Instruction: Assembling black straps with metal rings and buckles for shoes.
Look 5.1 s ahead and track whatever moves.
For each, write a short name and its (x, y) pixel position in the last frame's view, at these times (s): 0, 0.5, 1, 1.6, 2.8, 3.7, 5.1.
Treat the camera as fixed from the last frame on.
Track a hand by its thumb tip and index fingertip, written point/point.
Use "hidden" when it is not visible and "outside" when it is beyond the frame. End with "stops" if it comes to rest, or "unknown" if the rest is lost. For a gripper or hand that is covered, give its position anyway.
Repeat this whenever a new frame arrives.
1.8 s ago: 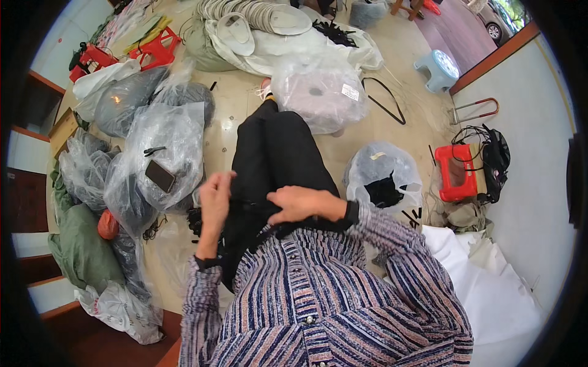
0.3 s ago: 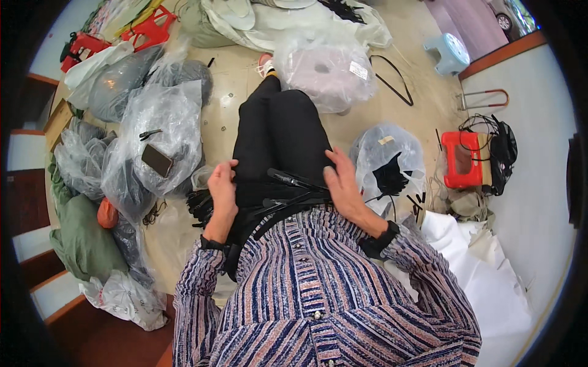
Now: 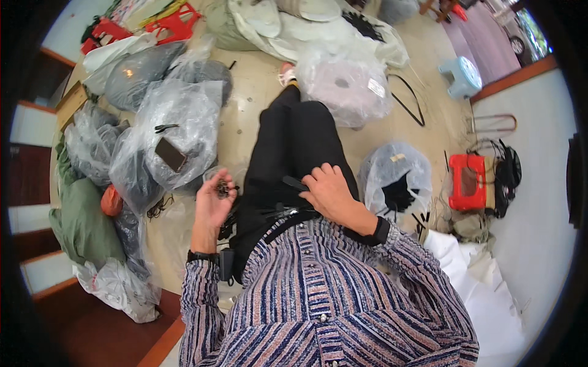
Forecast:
black strap: (297, 184) (305, 184) (309, 175) (303, 175) (311, 191) (300, 198) (298, 232)
handful of metal buckles: (222, 188) (259, 189) (282, 199) (279, 190) (275, 185) hidden (281, 238)
metal buckle: hidden hidden (297, 184) (302, 193) (297, 182) hidden (309, 237)
left hand: (216, 175)/(226, 171) (256, 177)/(266, 169) (287, 182)/(295, 175) (297, 188)/(302, 182) (292, 181)/(298, 173) (305, 203)/(312, 193) (305, 238)/(308, 227)
right hand: (306, 195)/(308, 185) (325, 166)/(326, 164) (304, 191)/(307, 177) (308, 190)/(307, 180) (324, 200)/(311, 185) (317, 208)/(307, 196) (315, 238)/(316, 249)

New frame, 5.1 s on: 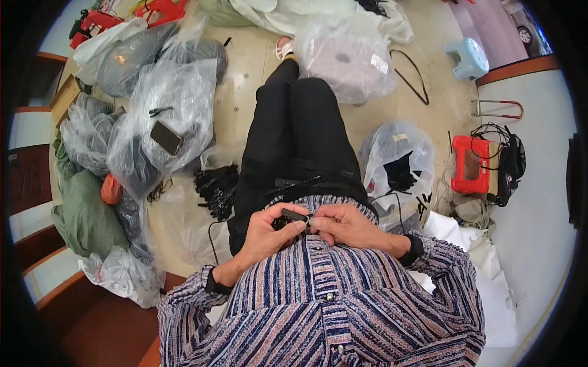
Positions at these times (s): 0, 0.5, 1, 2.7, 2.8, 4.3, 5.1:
black strap: (296, 216) (298, 225) (302, 211) (311, 215) (311, 215) (299, 187) (293, 190)
handful of metal buckles: (278, 223) (285, 231) (285, 218) hidden hidden (257, 200) (276, 197)
metal buckle: (308, 220) (310, 227) (308, 212) (310, 216) (309, 215) (312, 190) (303, 191)
left hand: (303, 222)/(306, 211) (309, 233)/(310, 221) (307, 215)/(307, 206) (304, 214)/(306, 213) (304, 214)/(307, 213) (282, 193)/(286, 181) (302, 197)/(300, 186)
right hand: (314, 222)/(315, 233) (315, 227)/(316, 237) (316, 204)/(319, 205) (316, 202)/(324, 225) (316, 203)/(324, 225) (313, 199)/(312, 203) (308, 184)/(302, 185)

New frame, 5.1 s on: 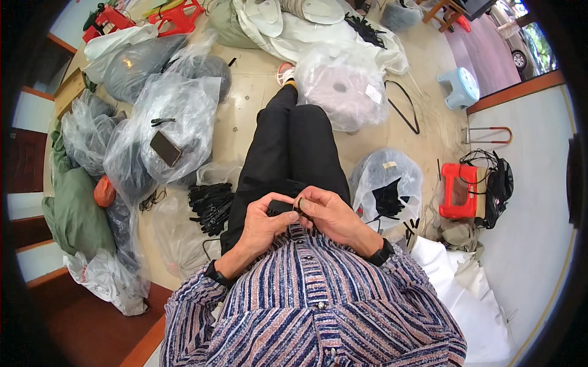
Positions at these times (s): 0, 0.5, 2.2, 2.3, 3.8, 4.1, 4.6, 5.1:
black strap: (288, 207) (290, 213) (291, 204) (292, 200) (295, 142) stops
black strap: hidden hidden hidden hidden (280, 202) (288, 201) (296, 184) (292, 200)
handful of metal buckles: (272, 213) hidden (264, 211) (268, 209) (227, 201) (246, 212) (261, 208) (261, 205)
metal buckle: (298, 207) (300, 213) (296, 202) (295, 199) (283, 140) stops
metal buckle: hidden hidden hidden hidden hidden (256, 197) (275, 196) (273, 192)
left hand: (296, 214)/(295, 204) (299, 221)/(297, 209) (284, 203)/(281, 204) (284, 197)/(280, 199) (232, 187)/(239, 175) (253, 198)/(260, 185) (271, 196)/(277, 184) (269, 183)/(276, 185)
right hand: (303, 202)/(297, 203) (307, 214)/(312, 204) (303, 206)/(304, 205) (305, 199)/(304, 194) (299, 206)/(296, 200) (306, 200)/(302, 196) (313, 202)/(307, 199) (312, 213)/(305, 204)

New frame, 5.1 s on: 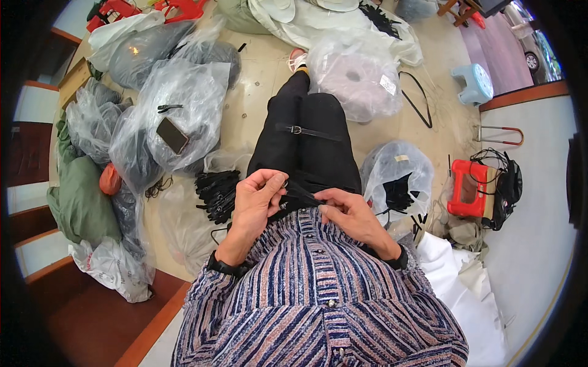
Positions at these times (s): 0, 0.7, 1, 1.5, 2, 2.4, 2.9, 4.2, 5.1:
black strap: (303, 193) (309, 197) (301, 205) (298, 227) (299, 232) (298, 235) (300, 218) (314, 220) (316, 219)
handful of metal buckles: (271, 198) (271, 193) (282, 206) (281, 229) (284, 235) (286, 239) hidden (291, 227) hidden
metal buckle: (284, 184) (293, 190) (311, 208) (309, 231) (311, 237) hidden hidden hidden (315, 220)
left hand: (280, 174)/(287, 177) (293, 196)/(295, 183) (307, 213)/(308, 198) (305, 233)/(306, 221) (310, 241)/(310, 229) (312, 243)/(311, 232) (312, 225)/(308, 219) (315, 224)/(314, 213) (311, 217)/(312, 216)
right hand: (324, 208)/(317, 197) (327, 208)/(317, 201) (318, 211)/(312, 212) (315, 232)/(314, 242) (316, 236)/(314, 245) (316, 235)/(317, 247) (312, 219)/(318, 221) (319, 212)/(319, 225) (323, 203)/(325, 234)

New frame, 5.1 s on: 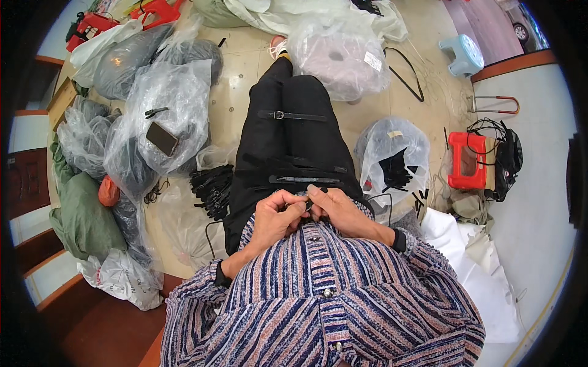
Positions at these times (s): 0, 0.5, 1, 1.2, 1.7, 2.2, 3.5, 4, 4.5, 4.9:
black strap: (308, 204) (309, 206) (311, 207) (313, 204) (302, 220) (304, 219) (292, 195) (293, 198) (301, 202) (292, 193)
handful of metal buckles: hidden hidden (283, 207) (285, 210) (293, 218) (286, 217) (276, 201) (280, 204) stops
left hand: (302, 202)/(303, 201) (302, 203)/(304, 203) (303, 205)/(304, 205) (305, 207)/(304, 205) (307, 217)/(308, 211) (308, 218)/(311, 213) (299, 201)/(299, 192) (304, 201)/(305, 192) (308, 211)/(308, 188) (293, 193)/(300, 190)
right hand: (313, 186)/(320, 218) (312, 188)/(321, 219) (310, 193)/(317, 217) (304, 205)/(307, 208) (308, 223)/(319, 219) (309, 217)/(316, 215) (309, 186)/(302, 190) (313, 194)/(310, 189) (310, 201)/(306, 204) (304, 197)/(307, 200)

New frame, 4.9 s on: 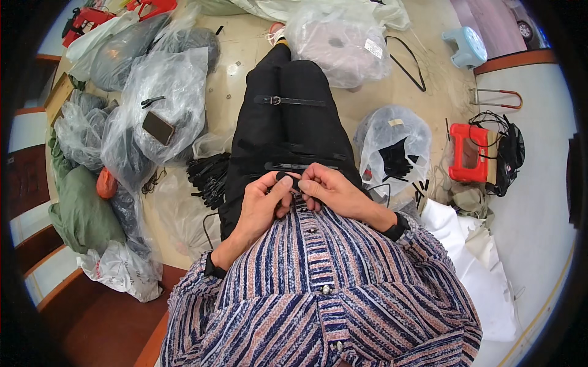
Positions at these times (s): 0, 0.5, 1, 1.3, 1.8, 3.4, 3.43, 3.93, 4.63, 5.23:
black strap: (288, 181) (290, 182) (294, 172) (287, 174) (293, 184) (289, 115) stops
black strap: hidden hidden hidden hidden hidden (324, 155) (321, 152) (306, 156) (304, 162) (297, 165)
handful of metal buckles: (277, 192) (274, 190) (276, 190) (273, 191) (269, 194) (255, 172) (256, 175) (259, 182) stops
metal buckle: (304, 190) (304, 189) (304, 187) (297, 183) (299, 185) (274, 113) stops
metal buckle: hidden hidden hidden hidden hidden (260, 159) (262, 160) (267, 166) (273, 164) (273, 164)
left hand: (289, 181)/(297, 178) (296, 185)/(299, 182) (294, 183)/(293, 175) (290, 179)/(288, 182) (292, 185)/(291, 182) (261, 158)/(269, 148) (262, 160)/(270, 149) (267, 167)/(273, 155) stops
right hand: (301, 185)/(304, 189) (300, 184)/(305, 188) (304, 176)/(308, 188) (304, 183)/(304, 197) (305, 187)/(307, 194) (329, 148)/(331, 143) (331, 144)/(334, 139) (332, 165)/(325, 156) (331, 176)/(318, 165) (327, 180)/(309, 167)

